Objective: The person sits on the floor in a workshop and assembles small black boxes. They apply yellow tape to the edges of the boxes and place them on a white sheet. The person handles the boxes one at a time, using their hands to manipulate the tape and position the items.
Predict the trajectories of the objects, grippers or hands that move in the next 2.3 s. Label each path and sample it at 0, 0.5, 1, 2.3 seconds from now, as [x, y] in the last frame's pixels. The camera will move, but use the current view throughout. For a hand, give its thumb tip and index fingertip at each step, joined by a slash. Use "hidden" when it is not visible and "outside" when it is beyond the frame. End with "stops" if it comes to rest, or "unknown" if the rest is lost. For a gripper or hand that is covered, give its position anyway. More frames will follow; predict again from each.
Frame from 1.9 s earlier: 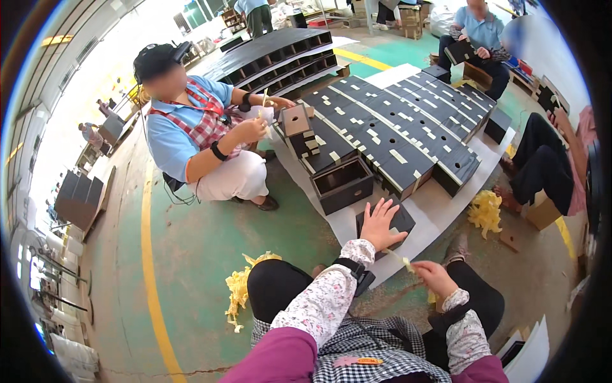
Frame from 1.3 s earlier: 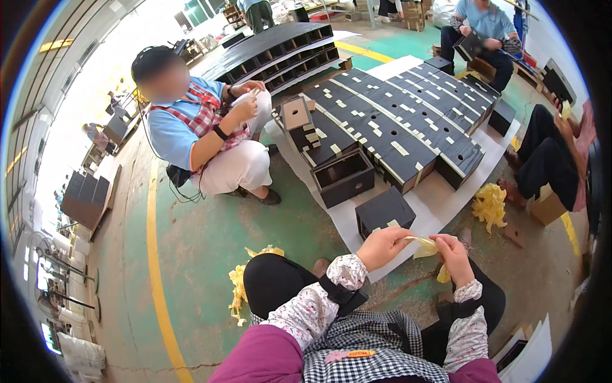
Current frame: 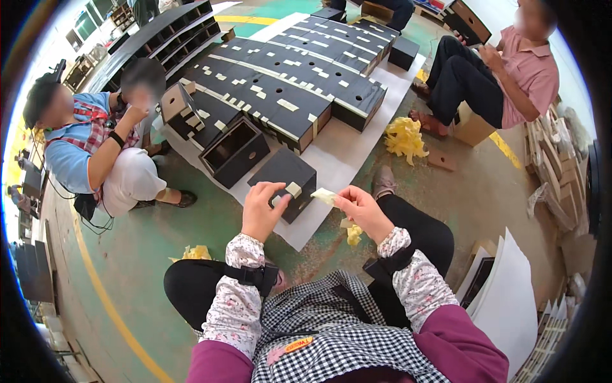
crumpled wad of yellow tape: [348, 224] [349, 228] [329, 176] [332, 151]
left hand: [290, 201]/[285, 190] [296, 201]/[290, 191] [293, 207]/[274, 172] [283, 215]/[266, 183]
right hand: [337, 203]/[337, 205] [334, 199]/[333, 198] [299, 199]/[299, 192] [288, 189]/[287, 185]

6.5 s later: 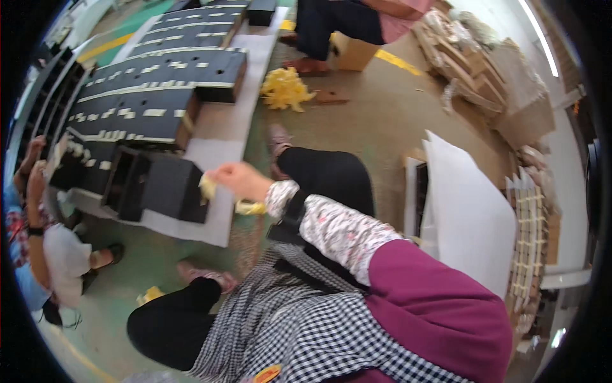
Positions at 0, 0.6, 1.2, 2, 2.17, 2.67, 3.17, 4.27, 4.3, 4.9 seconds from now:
small black wooden box: [176, 190] [174, 214] [161, 179] [229, 218] [271, 164] [479, 209] [492, 291] [482, 278] [483, 277] [469, 275]
crumpled wad of yellow tape: [244, 204] [251, 200] [261, 194] [290, 277] [307, 235] [444, 236] [460, 301] [452, 299] [452, 298] [439, 292]
large white foam sheet: [471, 215] [471, 215] [471, 215] [471, 215] [471, 215] [471, 215] [471, 215] [523, 310] [524, 310] [519, 303]
right hand: [208, 178]/[212, 185] [196, 213]/[189, 195] [225, 169]/[219, 151] [259, 205]/[258, 214] [301, 181]/[291, 175] [480, 220]/[474, 227] [487, 289]/[483, 294] [475, 289]/[470, 292] [474, 289]/[469, 291] [473, 281]/[470, 286]

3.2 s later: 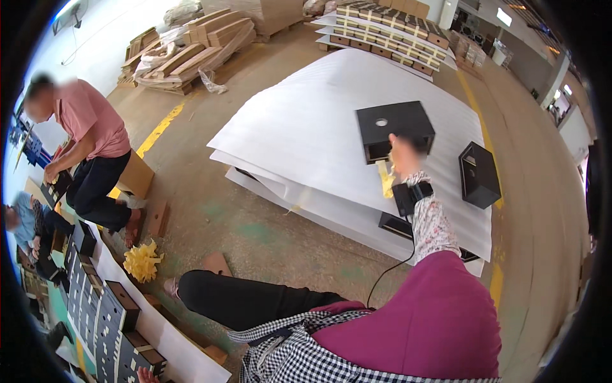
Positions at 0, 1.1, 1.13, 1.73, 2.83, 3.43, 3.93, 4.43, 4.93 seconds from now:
small black wooden box: [394, 130] [364, 147] [363, 146] [366, 151] [357, 149] hidden hidden hidden hidden
small black wooden box: outside outside outside outside outside outside outside outside [160, 380]
crumpled wad of yellow tape: [386, 178] [374, 193] [373, 193] [371, 193] [360, 173] [364, 165] [199, 204] [211, 299] [346, 230]
large white foam sheet: [335, 124] [424, 140] [426, 138] [410, 122] [370, 118] [326, 142] stops
left hand: [147, 380]/[142, 369] [140, 364]/[142, 357] [139, 363]/[142, 357] [152, 370]/[146, 363] outside/[156, 380] outside [186, 378]/[188, 376] outside outside
right hand: [389, 136]/[394, 144] [377, 159]/[378, 165] [376, 160]/[377, 166] [378, 145]/[382, 151] [373, 140]/[370, 142] [364, 150]/[361, 149] [196, 169]/[180, 177] [169, 244]/[161, 241] [341, 177]/[341, 185]

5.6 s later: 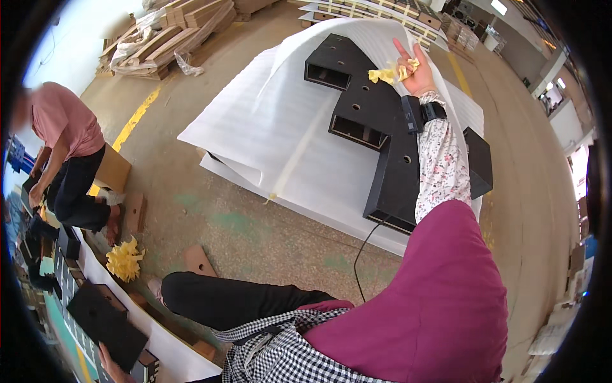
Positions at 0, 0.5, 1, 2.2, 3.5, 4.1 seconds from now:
small black wooden box: [107, 324] [261, 229] [243, 236] [197, 261] [159, 296] [163, 299]
crumpled wad of yellow tape: [390, 73] [337, 174] [292, 215] hidden [255, 300] [256, 304]
large white foam sheet: [392, 38] [311, 124] stops
left hand: [103, 336]/[102, 325] [169, 258]/[166, 250] [145, 376]/[146, 372] [97, 267]/[80, 257] [147, 327]/[169, 313] [153, 323]/[179, 321]
right hand: [412, 46]/[400, 45] [292, 204]/[279, 178] [270, 262]/[266, 238] [231, 255]/[221, 247] [205, 260]/[195, 266] [203, 259]/[194, 268]

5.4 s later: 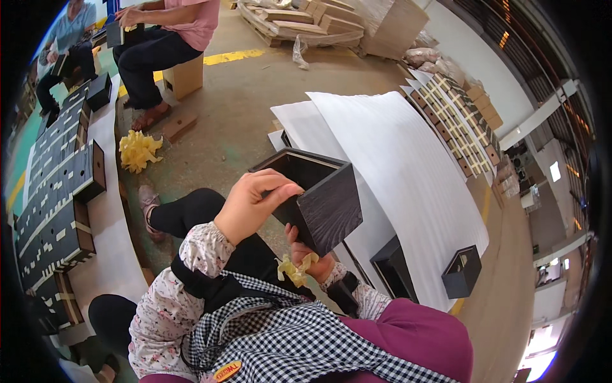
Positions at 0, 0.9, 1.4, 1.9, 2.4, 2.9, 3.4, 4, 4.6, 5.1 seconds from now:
small black wooden box: [311, 199] [386, 220] [400, 193] [410, 197] [408, 199] [415, 192] [413, 195] [413, 195] [413, 195] hidden
crumpled wad of yellow tape: [295, 269] [340, 273] [345, 253] [343, 250] [346, 243] [361, 246] [403, 223] [382, 211] [357, 197] [342, 203]
large white foam sheet: [406, 177] [406, 177] [406, 177] [406, 177] [406, 177] [406, 177] [435, 164] [426, 177] [412, 176] [398, 161]
left hand: [291, 194]/[295, 191] [153, 222]/[160, 226] [147, 233]/[155, 237] [139, 236]/[148, 236] [132, 237]/[140, 238] [131, 239]/[138, 238] [136, 242]/[144, 242] [137, 241]/[145, 242] [125, 253]/[132, 251] [118, 263]/[125, 262]
right hand: [307, 225]/[291, 223] [362, 252]/[363, 239] [368, 211]/[363, 218] [369, 214]/[358, 219] [386, 209]/[375, 211] [404, 209]/[390, 219] [452, 205]/[444, 201] [381, 206]/[384, 188] [354, 186]/[353, 180] [370, 170]/[371, 170]

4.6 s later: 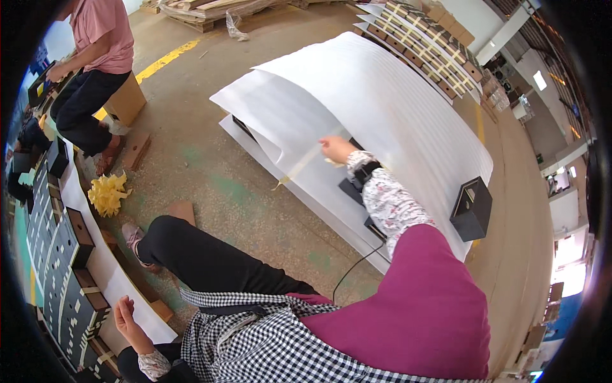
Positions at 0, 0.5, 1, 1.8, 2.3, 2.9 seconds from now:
crumpled wad of yellow tape: [332, 160] [323, 166] [345, 149] outside outside hidden
large white foam sheet: [387, 120] [370, 105] [372, 95] [324, 66] stops
left hand: [120, 305]/[126, 300] [119, 317]/[124, 312] [118, 320]/[123, 317] outside/[113, 374] outside outside
right hand: [323, 149]/[321, 142] [342, 123]/[343, 123] [361, 121]/[362, 118] unknown

